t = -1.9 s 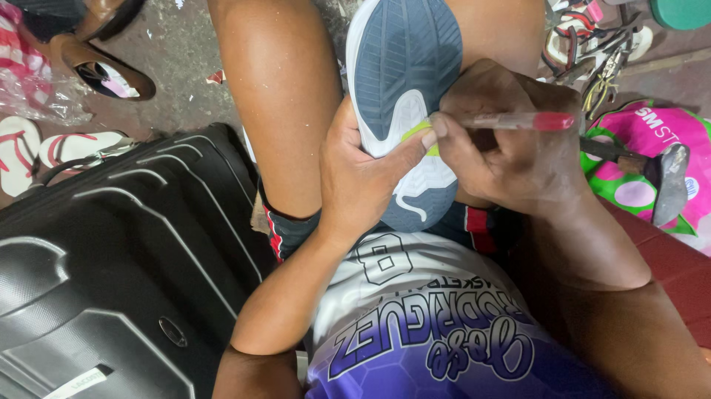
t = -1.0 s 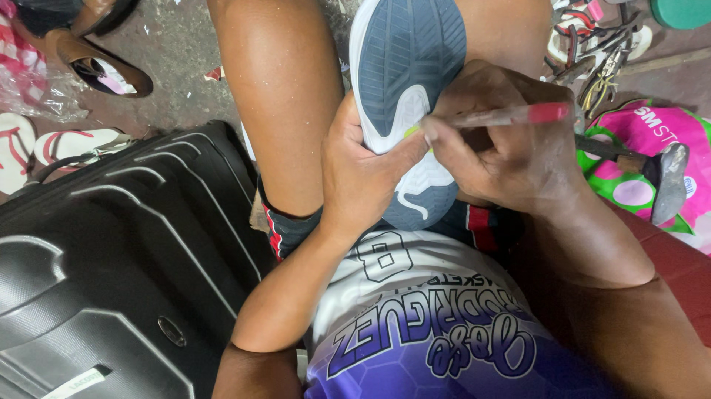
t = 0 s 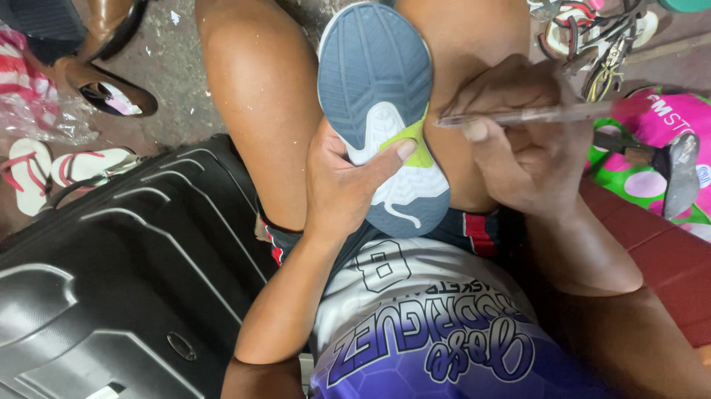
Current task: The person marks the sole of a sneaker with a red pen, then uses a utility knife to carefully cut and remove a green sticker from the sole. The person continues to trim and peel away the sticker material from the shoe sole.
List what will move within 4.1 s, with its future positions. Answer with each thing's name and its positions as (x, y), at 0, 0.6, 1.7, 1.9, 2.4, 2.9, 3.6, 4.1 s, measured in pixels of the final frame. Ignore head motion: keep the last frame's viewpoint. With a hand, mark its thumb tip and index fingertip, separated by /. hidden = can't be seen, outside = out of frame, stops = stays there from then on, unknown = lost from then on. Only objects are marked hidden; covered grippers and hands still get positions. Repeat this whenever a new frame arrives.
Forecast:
white sneaker with blue-grey sole: (386, 122) (395, 120) (393, 118) (389, 127) (388, 134) (378, 144) (379, 144) (371, 139)
lime green sole patch: (412, 144) (420, 141) (419, 137) (409, 144) (403, 148) (382, 155) (385, 155) (379, 152)
clear pen with red cap: (539, 114) (513, 133) (528, 115) (583, 84) (543, 100) (555, 122) (543, 174) (536, 166)
left hand: (409, 147)/(393, 107) (417, 142)/(402, 111) (411, 142)/(398, 104) (400, 146)/(389, 96) (390, 146)/(384, 91) (367, 154)/(379, 101) (364, 156)/(372, 99) (357, 159)/(371, 96)
right hand: (469, 116)/(481, 100) (437, 121)/(451, 123) (457, 105)/(473, 100) (494, 99)/(497, 100) (467, 103)/(483, 88) (474, 120)/(486, 104) (464, 165)/(470, 151) (458, 151)/(467, 138)

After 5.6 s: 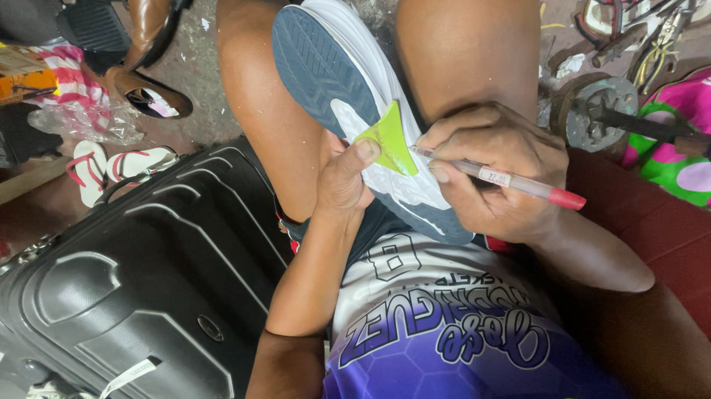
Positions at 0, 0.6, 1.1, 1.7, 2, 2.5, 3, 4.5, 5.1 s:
white sneaker with blue-grey sole: (371, 122) (368, 120) (359, 126) (348, 132) (360, 125) (356, 137) (346, 141) (345, 157) (359, 170)
lime green sole patch: (389, 140) (390, 137) (382, 151) (383, 171) (393, 167) (388, 176) (374, 178) (373, 184) (367, 187)
clear pen with red cap: (497, 177) (500, 190) (521, 179) (434, 181) (449, 177) (434, 190) (447, 195) (481, 221) (501, 207)
left hand: (370, 149)/(364, 89) (371, 146)/(366, 90) (364, 159)/(355, 96) (361, 179)/(356, 125) (377, 182)/(361, 124) (390, 197)/(370, 142) (379, 194)/(356, 129) (376, 200)/(362, 134) (370, 200)/(365, 127)
right hand: (430, 154)/(447, 146) (432, 166)/(452, 154) (460, 174)/(474, 157) (395, 197)/(433, 183) (402, 190)/(437, 180) (401, 198)/(432, 182) (399, 221)/(439, 197) (414, 201)/(432, 188) (437, 200)/(448, 182)

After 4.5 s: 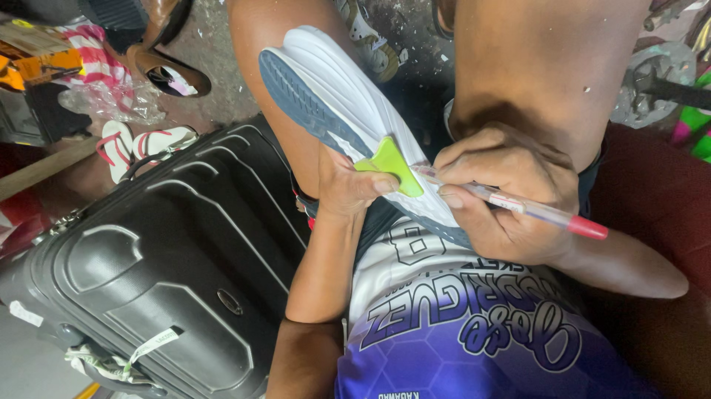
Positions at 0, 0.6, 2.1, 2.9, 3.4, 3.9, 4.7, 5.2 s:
white sneaker with blue-grey sole: (361, 135) (375, 149) (389, 151) (393, 155) (396, 153) (386, 145) (369, 121) (368, 114)
lime green sole patch: (390, 164) (383, 167) (401, 170) (407, 179) (409, 180) (399, 158) (558, 110) (541, 137)
clear pen with red cap: (509, 202) (533, 186) (502, 112) (571, 108) (522, 113) (460, 135) outside outside
left hand: (393, 181)/(379, 110) (386, 181)/(382, 103) (401, 185)/(401, 119) (406, 190)/(406, 114) (404, 190)/(410, 121) (396, 177)/(389, 99) (296, 101)/(351, 68) (289, 91)/(314, 59)
right hand: (435, 180)/(455, 166) (460, 178)/(473, 159) (422, 133)/(438, 125) (443, 123)/(458, 111) (430, 132)/(447, 119) (417, 148)/(420, 108) (643, 111)/(669, 65) (610, 133)/(634, 103)

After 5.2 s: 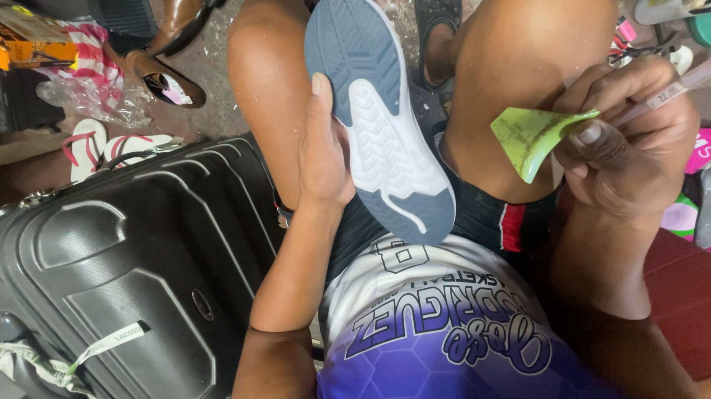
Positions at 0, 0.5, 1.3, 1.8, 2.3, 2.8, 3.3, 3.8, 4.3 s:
white sneaker with blue-grey sole: (378, 122) (379, 147) (392, 143) (403, 146) (406, 142) (418, 126) (392, 128) (396, 139) (383, 146)
lime green sole patch: (531, 136) (513, 171) (417, 167) (420, 167) (427, 167) (437, 159) (445, 135) (416, 156) (405, 163)
clear pen with red cap: (663, 96) (643, 103) (499, 124) (498, 142) (503, 152) (506, 114) (502, 94) (492, 107) (469, 146)
left hand: (316, 86)/(337, 70) (323, 84)/(366, 67) (375, 129)/(389, 87) (422, 194)/(398, 98) (429, 192)/(417, 119) (443, 189)/(392, 90) (362, 109)/(379, 80) (397, 146)/(383, 85) (401, 181)/(392, 119)
right hand: (584, 131)/(600, 114) (561, 151)/(562, 132) (442, 148)/(450, 124) (436, 180)/(458, 143) (441, 180)/(469, 133) (446, 166)/(464, 122) (465, 145)/(466, 126) (433, 158)/(452, 117) (420, 177)/(437, 155)

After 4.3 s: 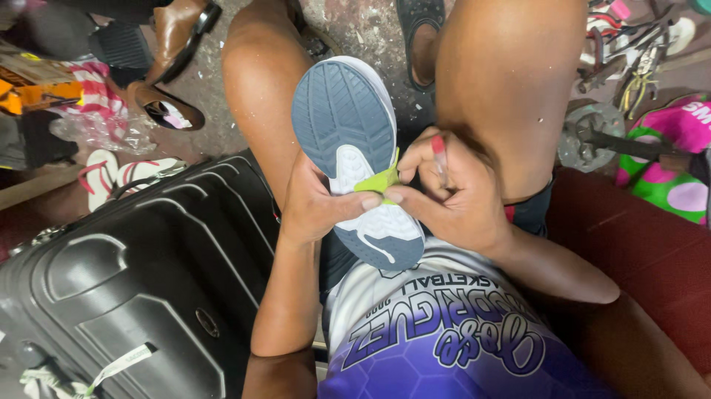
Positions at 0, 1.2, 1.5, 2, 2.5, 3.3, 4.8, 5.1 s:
white sneaker with blue-grey sole: (358, 166) (356, 156) (356, 155) (358, 155) (367, 160) (375, 166) (358, 173) (360, 172)
lime green sole patch: (380, 182) (376, 172) (377, 173) (380, 178) (394, 189) (396, 194) (369, 191) (379, 188)
clear pen with red cap: (440, 162) (439, 136) (443, 145) (445, 151) (463, 156) (463, 158) (402, 159) (403, 147)
left hand: (377, 200)/(365, 138) (364, 183)/(354, 117) (368, 184)/(355, 115) (371, 188)/(362, 121) (385, 195)/(378, 134) (397, 217)/(384, 136) (357, 197)/(361, 129) (367, 195)/(363, 127)
right hand: (395, 194)/(409, 173) (390, 179)/(402, 130) (393, 189)/(402, 140) (394, 192)/(404, 143) (409, 192)/(419, 151) (417, 178)/(429, 163) (381, 188)/(362, 170) (395, 174)/(370, 159)

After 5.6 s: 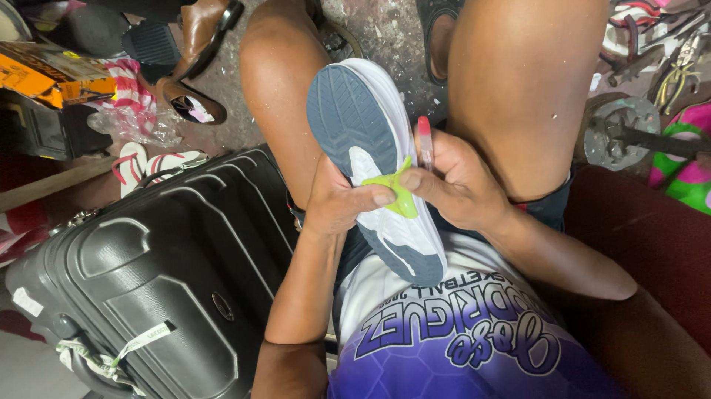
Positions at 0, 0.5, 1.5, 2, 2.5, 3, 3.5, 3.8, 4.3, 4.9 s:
white sneaker with blue-grey sole: (377, 171) (362, 177) (374, 161) (342, 143) (246, 70) (244, 59) (311, 52) (331, 50) (364, 97) (371, 132)
lime green sole patch: (396, 188) (371, 195) (398, 180) (367, 156) (245, 68) (250, 65) (321, 62) (354, 58) (388, 124) (394, 137)
clear pen with red cap: (425, 144) (420, 166) (432, 120) (438, 98) outside hidden hidden hidden hidden hidden
metal utility knife: hidden hidden hidden hidden (528, 5) (533, 19) (538, 31) (540, 37) (453, 91) (441, 108)
left hand: (387, 196)/(386, 134) (348, 200)/(370, 133) (394, 199)/(352, 134) (356, 157)/(329, 96) (233, 65)/(216, 38) (236, 54)/(223, 51) (301, 49)/(294, 14) (334, 53)/(304, 11) (381, 121)/(364, 59) (377, 139)/(375, 79)
right hand: (405, 177)/(388, 157) (401, 204)/(386, 191) (410, 189)/(428, 172) (441, 121)/(416, 133) outside (498, 4)/(506, 6) (538, 36)/(569, 17) (519, 33)/(523, 32) (406, 136)/(439, 112) (395, 151)/(423, 132)

